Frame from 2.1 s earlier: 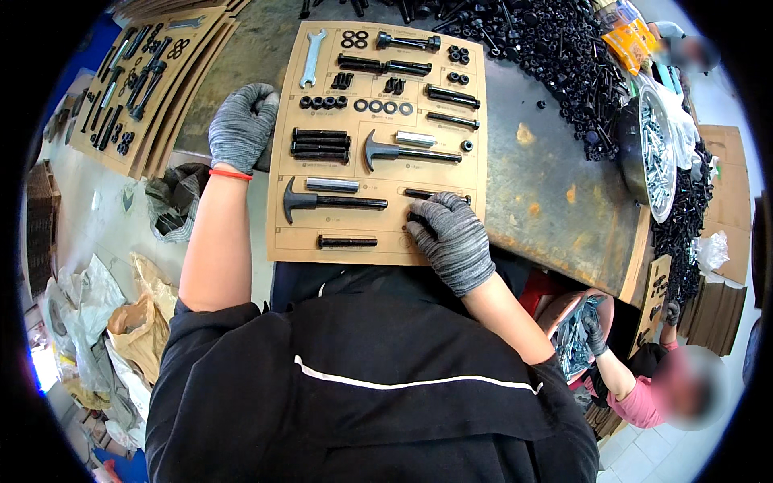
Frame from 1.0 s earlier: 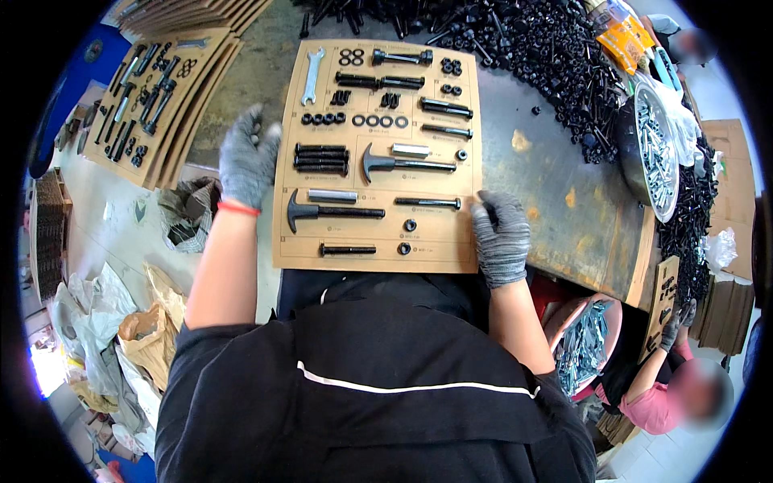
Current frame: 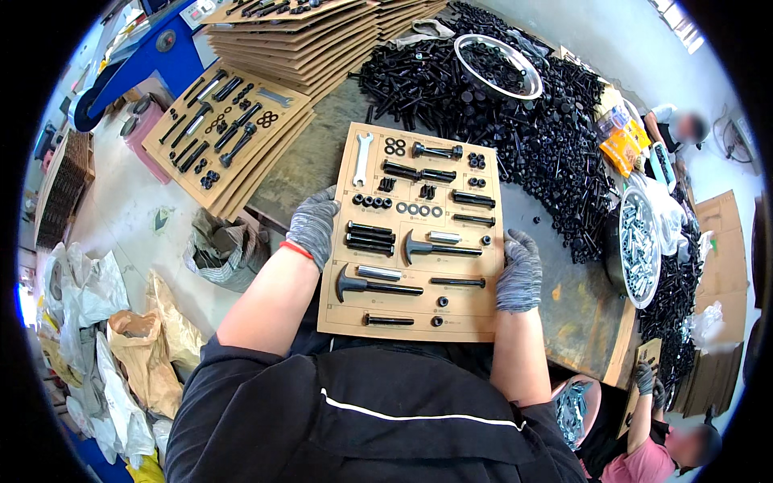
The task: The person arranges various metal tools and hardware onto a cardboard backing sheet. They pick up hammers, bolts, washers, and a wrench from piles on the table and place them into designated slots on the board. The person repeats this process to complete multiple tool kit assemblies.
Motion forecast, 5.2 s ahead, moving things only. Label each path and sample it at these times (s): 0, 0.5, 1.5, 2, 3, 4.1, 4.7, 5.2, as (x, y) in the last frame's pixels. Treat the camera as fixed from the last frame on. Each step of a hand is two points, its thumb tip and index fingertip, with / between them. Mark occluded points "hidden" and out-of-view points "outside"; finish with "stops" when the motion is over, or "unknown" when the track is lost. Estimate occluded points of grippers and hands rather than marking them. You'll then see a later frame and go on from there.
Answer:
fully filled cardboard hardware sheet: (413, 232) (343, 187) (223, 137) (220, 132) (216, 120) stops
partly filled cardboard hardware sheet: hidden hidden hidden hidden (605, 365) (561, 377) (495, 313) (456, 275)
left hand: (340, 203)/(349, 186) (242, 191)/(250, 166) (167, 173)/(166, 163) (172, 170)/(172, 160) (419, 277)/(432, 253) (491, 322)/(509, 307) (440, 348)/(437, 343) (401, 317)/(395, 323)
right hand: (505, 242)/(510, 228) (453, 150)/(448, 137) (253, 81)/(260, 72) (250, 85)/(261, 74) (535, 384)/(528, 382) (519, 455)/(516, 438) (497, 420)/(486, 408) (421, 380)/(412, 373)

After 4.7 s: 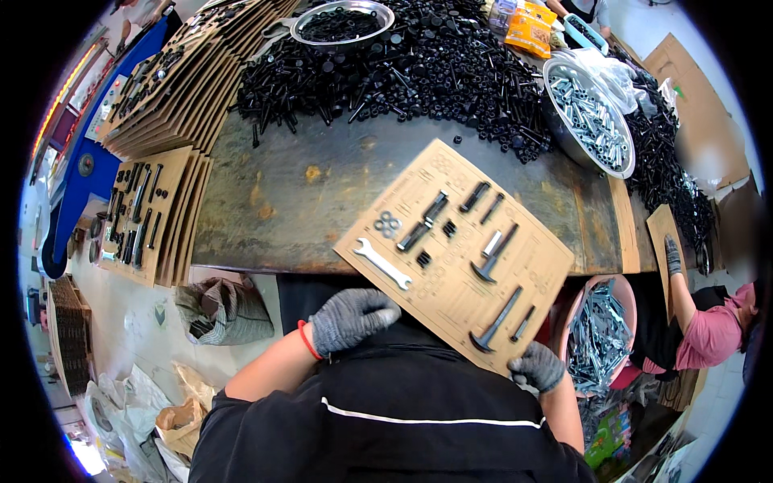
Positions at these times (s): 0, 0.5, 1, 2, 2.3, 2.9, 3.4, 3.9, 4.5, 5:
partly filled cardboard hardware sheet: (457, 254) (396, 235) (377, 225) stops
silver metal sleeve: hidden hidden hidden (596, 110) (552, 136) (344, 267) stops
long black bolt: hidden hidden hidden hidden hidden hidden (394, 259) (423, 261) stops
left hand: (396, 315)/(397, 312) (354, 300)/(359, 308) (279, 264)/(276, 277) (261, 221)/(255, 228) (266, 219)/(260, 224) (275, 216)/(269, 221) (278, 217)/(272, 223) (279, 218)/(275, 220) (279, 127)/(267, 123) (268, 150)/(260, 150)
right hand: (511, 364)/(499, 354) (408, 353)/(401, 349) (519, 180)/(524, 172) (581, 113)/(584, 113) (573, 128)/(578, 124) (366, 272)/(367, 265) (407, 262)/(405, 250) (441, 267)/(439, 255) (489, 230)/(488, 242) (486, 230)/(485, 241)

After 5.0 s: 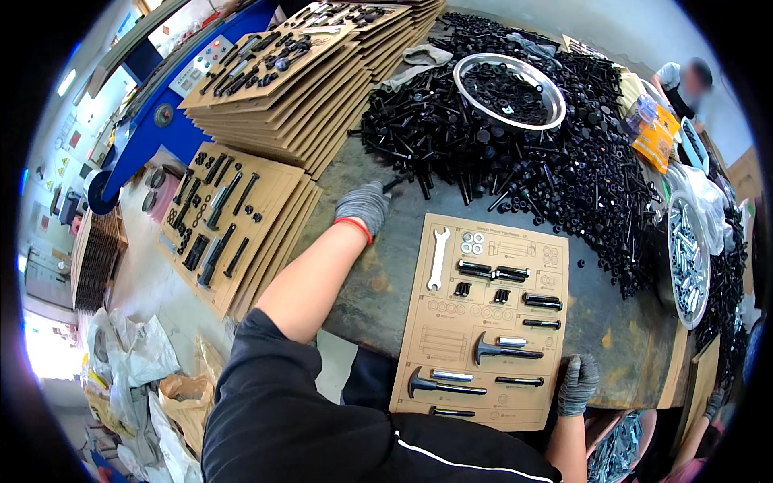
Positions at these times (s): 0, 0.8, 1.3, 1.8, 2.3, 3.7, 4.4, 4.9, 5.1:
bunch of black bolts: (391, 185) (391, 157) (362, 259) (374, 248) (382, 255) (436, 337) (443, 341) stops
left hand: (386, 197)/(376, 191) (392, 166)/(388, 156) (354, 268)/(340, 242) (323, 269)/(322, 260) (302, 260)/(301, 250) (427, 350)/(424, 317) (422, 352)/(427, 310) (404, 315)/(398, 297) (401, 313)/(395, 296)
right hand: (574, 357)/(568, 364) (574, 355)/(568, 363) (577, 311)/(573, 318) (395, 252)/(385, 233) (402, 264)/(402, 252) (452, 357)/(456, 340) (474, 350)/(484, 325) (547, 176)/(554, 170) (548, 175)/(557, 166)

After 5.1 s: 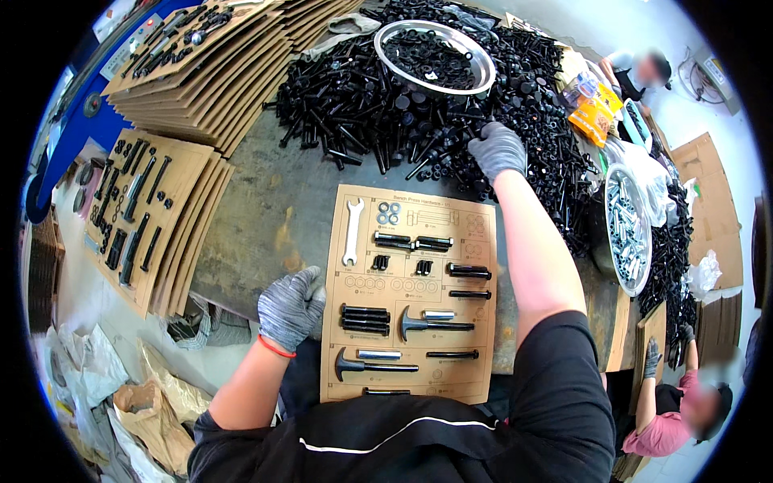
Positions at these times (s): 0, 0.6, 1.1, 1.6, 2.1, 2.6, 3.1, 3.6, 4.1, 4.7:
black knob-head bolt: (481, 133) (427, 214) (427, 216) (427, 216) (428, 216) (428, 215) (421, 216) stops
black knob-head bolt: hidden hidden (445, 134) (465, 212) (448, 214) (445, 214) stops
left hand: (321, 291)/(313, 274) (322, 287)/(314, 270) (321, 289)/(316, 275) (379, 235)/(370, 223) (413, 223)/(405, 205) (413, 224)/(406, 207) (358, 206)/(342, 173) (338, 189)/(331, 173) (340, 189)/(333, 175) (332, 185)/(327, 171)
right hand: (474, 144)/(485, 135) (440, 222)/(440, 213) (445, 143)/(448, 123) (472, 223)/(475, 207) (454, 221)/(455, 201) (456, 220)/(458, 204) (476, 157)/(484, 139) (422, 54)/(431, 51) (442, 56)/(447, 54) (445, 74)/(445, 68)

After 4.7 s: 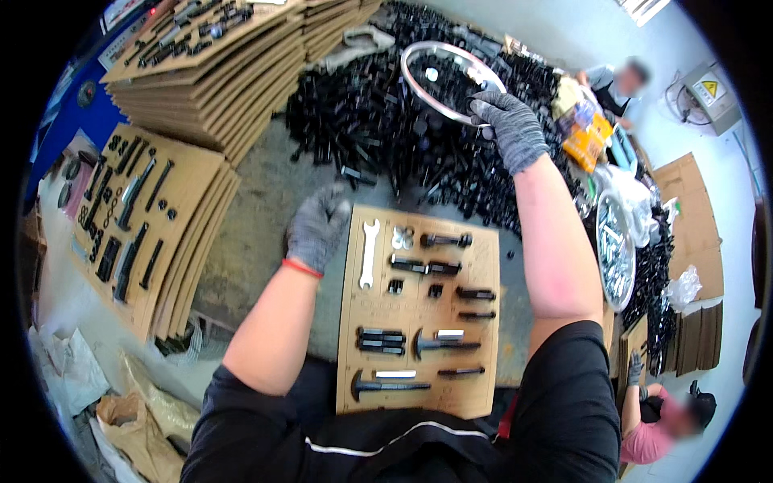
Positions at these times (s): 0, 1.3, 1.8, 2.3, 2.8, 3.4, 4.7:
three dark washers: (473, 118) (423, 308) (421, 307) stops
dark washer: hidden hidden hidden hidden hidden (443, 307) (412, 305)
left hand: (347, 205)/(341, 190) (408, 340)/(407, 305) (403, 336)/(404, 303) (327, 283)/(316, 260) (325, 280)/(317, 262) (322, 274)/(315, 258) (294, 279)/(282, 260)
right hand: (471, 105)/(470, 99) (434, 334)/(437, 310) (427, 335)/(432, 307) (461, 98)/(473, 77) (444, 79)/(447, 79) (439, 311)/(443, 300) (485, 260)/(500, 241)

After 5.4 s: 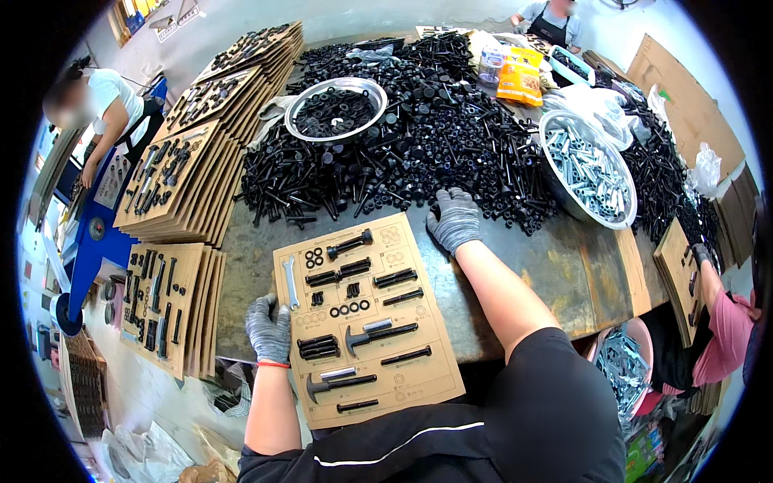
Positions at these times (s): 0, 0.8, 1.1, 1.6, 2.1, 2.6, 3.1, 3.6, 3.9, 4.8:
four black nuts: hidden hidden (438, 234) (446, 246) (453, 248) (456, 253) (379, 239) stops
handful of black nuts: (440, 203) (445, 229) (456, 236) (466, 243) (465, 244) (475, 248) (454, 253) (409, 232) (469, 233) (461, 238)
left hand: (283, 309)/(273, 300) (297, 264)/(283, 244) (439, 257)/(432, 241) (445, 247)/(435, 245) (453, 261)/(448, 243) (458, 266)/(444, 250) (381, 251)/(371, 234) (384, 245)/(378, 217) (443, 241)/(437, 224) (437, 230)/(428, 227)
right hand: (430, 215)/(440, 195) (447, 233)/(452, 207) (476, 229)/(473, 222) (466, 250)/(465, 241) (468, 246)/(456, 240) (476, 256)/(466, 243) (451, 261)/(452, 251) (399, 242)/(395, 221) (465, 240)/(466, 221) (459, 245)/(459, 236)

